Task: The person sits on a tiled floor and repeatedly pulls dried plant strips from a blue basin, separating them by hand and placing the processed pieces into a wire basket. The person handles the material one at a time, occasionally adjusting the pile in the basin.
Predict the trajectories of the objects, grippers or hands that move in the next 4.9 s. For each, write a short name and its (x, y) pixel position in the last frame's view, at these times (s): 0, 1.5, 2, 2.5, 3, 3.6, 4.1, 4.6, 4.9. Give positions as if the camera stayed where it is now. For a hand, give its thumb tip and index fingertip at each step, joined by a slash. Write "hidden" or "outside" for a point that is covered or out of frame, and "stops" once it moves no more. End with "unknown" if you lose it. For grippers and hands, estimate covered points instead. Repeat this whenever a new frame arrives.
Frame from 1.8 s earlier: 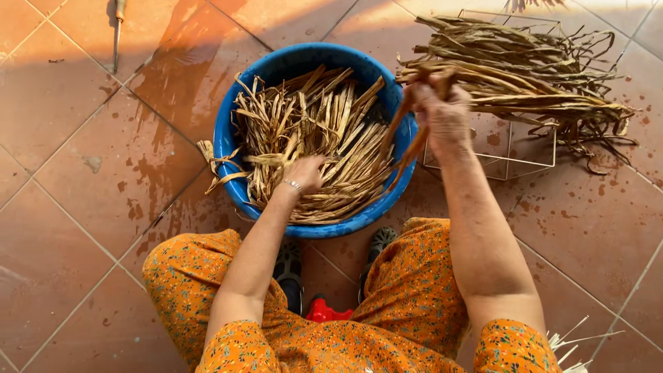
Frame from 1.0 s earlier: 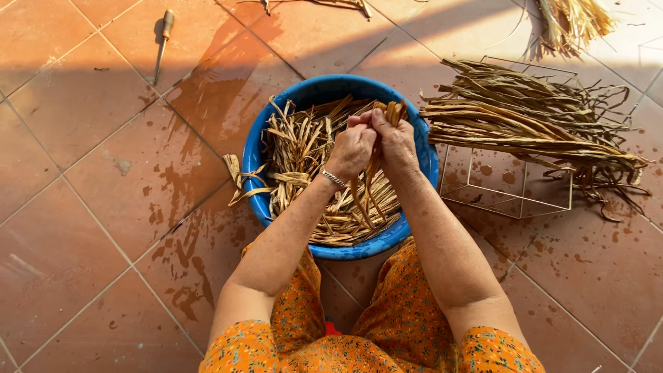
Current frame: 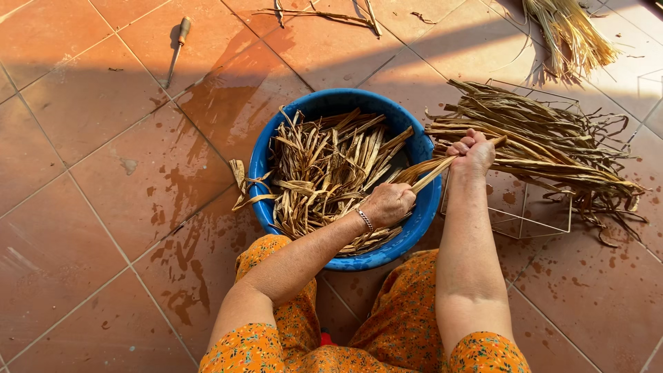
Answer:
small bunch of dried plant strips: (433, 169) (448, 144) (448, 175) (454, 189) (463, 187) (463, 186) (505, 210) (483, 160) (470, 178)
large tangled bundle of soaked plant strips: (326, 176) (326, 176) (326, 176) (326, 176) (326, 176) (332, 173) (318, 170) (340, 157) (340, 157)
left hand: (409, 193)/(404, 205) (429, 161)/(429, 174) (427, 195)/(424, 203) (405, 218)/(403, 226) (383, 216)/(383, 219) (318, 199)/(291, 179) (276, 174)/(257, 149) (433, 184)/(435, 175) (424, 204)/(423, 217)
right hand: (479, 132)/(474, 133) (456, 125)/(444, 129) (483, 142)/(477, 143) (498, 160)/(494, 156) (511, 148)/(503, 149) (542, 136)/(517, 142) (650, 204)/(627, 196) (545, 125)/(524, 118) (548, 138)/(527, 133)

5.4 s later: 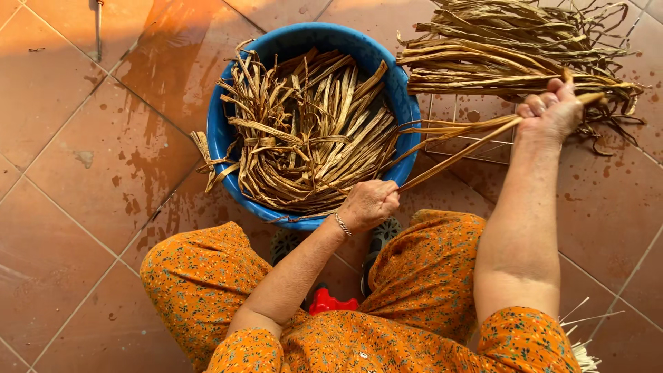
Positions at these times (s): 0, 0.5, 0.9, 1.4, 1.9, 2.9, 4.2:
small bunch of dried plant strips: (479, 133) (507, 147) (478, 121) (424, 87) (431, 96) (407, 119) (398, 131)
left hand: (393, 192)/(389, 197) (365, 201)/(360, 206) (393, 117)/(398, 133) (414, 96)/(418, 110) (402, 132)/(401, 145) (349, 132)/(362, 118) (367, 167)/(364, 163)
right hand: (574, 87)/(557, 85) (625, 117)/(605, 115) (490, 69)/(483, 82) (420, 64)/(418, 72) (461, 57)/(460, 63) (382, 110)/(369, 110) (447, 58)/(426, 73)

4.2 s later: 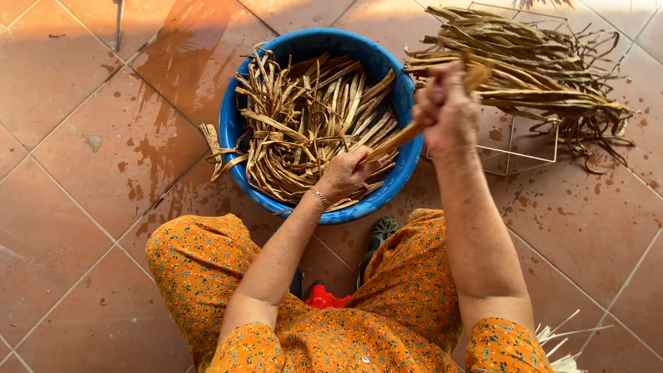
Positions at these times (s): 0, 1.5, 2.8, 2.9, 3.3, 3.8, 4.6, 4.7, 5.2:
small bunch of dried plant strips: (409, 133) (362, 179) (391, 98) (396, 92) (432, 108) (444, 128) (391, 99) (385, 106) (375, 117)
large tangled bundle of soaked plant strips: (309, 128) (309, 128) (309, 128) (309, 128) (309, 128) (309, 128) (309, 128) (309, 128) (319, 137)
left hand: (376, 167)/(374, 164) (321, 213)/(331, 198) (376, 87)/(385, 81) (379, 94)/(389, 92) (390, 135)/(386, 144) (361, 151)/(362, 157) (353, 100)/(356, 100) (327, 91)/(320, 90) (315, 119)/(287, 115)
right hand: (460, 65)/(439, 78) (392, 146)/(394, 148) (398, 60)/(382, 67) (417, 55)/(400, 64) (528, 56)/(512, 57) (563, 74)/(546, 75) (369, 79)/(372, 77) (371, 80)/(372, 79) (368, 105)/(370, 104)

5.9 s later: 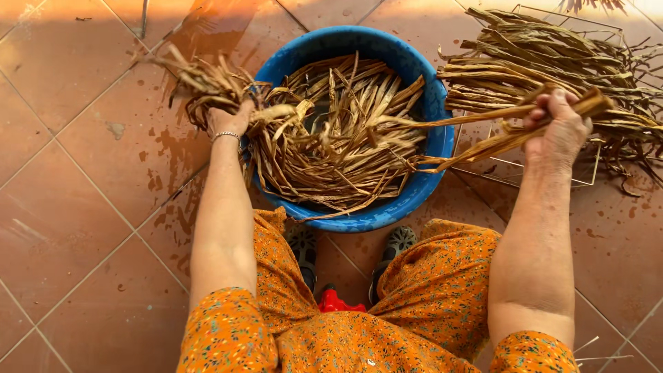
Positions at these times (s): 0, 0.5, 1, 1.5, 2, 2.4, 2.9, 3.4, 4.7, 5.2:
small bunch of dried plant strips: (497, 130) (446, 112) (451, 109) (467, 115) (480, 141) (495, 162) (506, 172) (512, 175) (415, 142) (422, 108)
large tangled bundle of soaked plant strips: (300, 135) (320, 138) stops
left hand: (248, 102)/(233, 109) (417, 103)/(418, 99) (432, 103)/(435, 117) (448, 132)/(446, 140) (453, 161)/(446, 167) (439, 193)/(433, 198) (391, 210)/(388, 213) (356, 202)/(349, 203) (361, 127)/(367, 121) (397, 120)/(403, 121)
right hand: (558, 90)/(560, 91) (441, 81)/(446, 74) (447, 73)/(458, 66) (492, 78)/(501, 70) (528, 94)/(535, 89) (565, 114)/(575, 109) (597, 134)/(619, 126) (625, 149)/(640, 145) (414, 118)/(413, 123) (424, 80)/(415, 80)

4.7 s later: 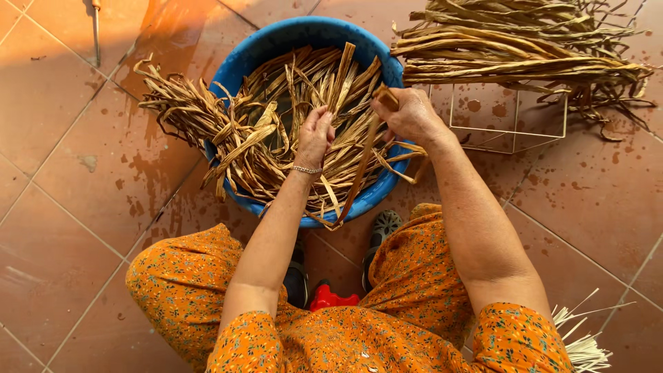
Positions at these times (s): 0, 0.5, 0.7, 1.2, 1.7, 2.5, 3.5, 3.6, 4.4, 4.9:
small bunch of dried plant strips: (381, 126) (381, 91) (383, 98) (440, 76) (447, 108) (464, 126) (478, 112) (478, 116) (416, 91) (427, 94)
large tangled bundle of soaked plant strips: (267, 133) (267, 133) (267, 133) (267, 133) (267, 133) (267, 133) (288, 143) (285, 143) (260, 154) (260, 154)
left hand: (329, 119)/(335, 112) (360, 107)/(367, 106) (372, 74)/(378, 75) (432, 89)/(423, 96) (423, 130)/(420, 132) (370, 167)/(367, 173) (288, 153)/(283, 152) (279, 164)/(266, 162) (407, 86)/(407, 79) (406, 126)/(401, 129)
right hand: (375, 102)/(376, 107) (373, 62)/(366, 63) (377, 58)/(362, 63) (455, 41)/(445, 49) (497, 49)/(487, 56) (543, 75)/(539, 78) (596, 69)/(589, 73) (605, 72)/(598, 75) (420, 49)/(409, 52) (476, 30)/(461, 37)

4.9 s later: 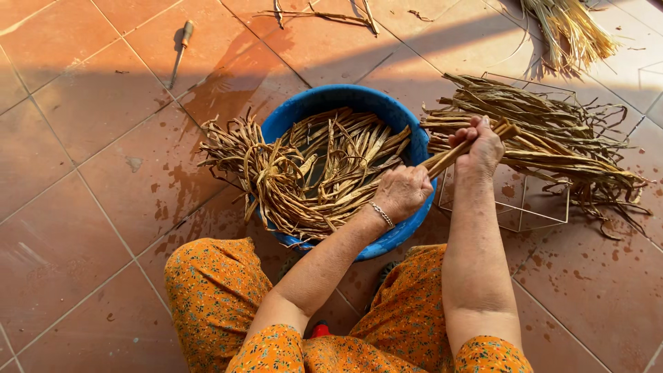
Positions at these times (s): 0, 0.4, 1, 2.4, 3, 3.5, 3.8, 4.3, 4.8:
small bunch of dried plant strips: (445, 157) (448, 169) (467, 185) (439, 144) (454, 168) (452, 169) (447, 170) (452, 173) (443, 174)
left hand: (426, 179)/(420, 182) (411, 209)/(406, 212) (395, 235)/(391, 239) (428, 159)/(422, 162) (434, 195)/(428, 199) (405, 220)/(399, 226) (384, 238)/(378, 245) (355, 255)/(349, 260) (300, 235)/(297, 242)
right hand: (490, 117)/(478, 120) (511, 128)/(502, 127) (546, 147)/(537, 147) (449, 113)/(439, 120) (509, 125)/(500, 128) (505, 127)/(500, 127) (506, 129)/(500, 129) (512, 133)/(509, 132) (536, 134)/(526, 131)

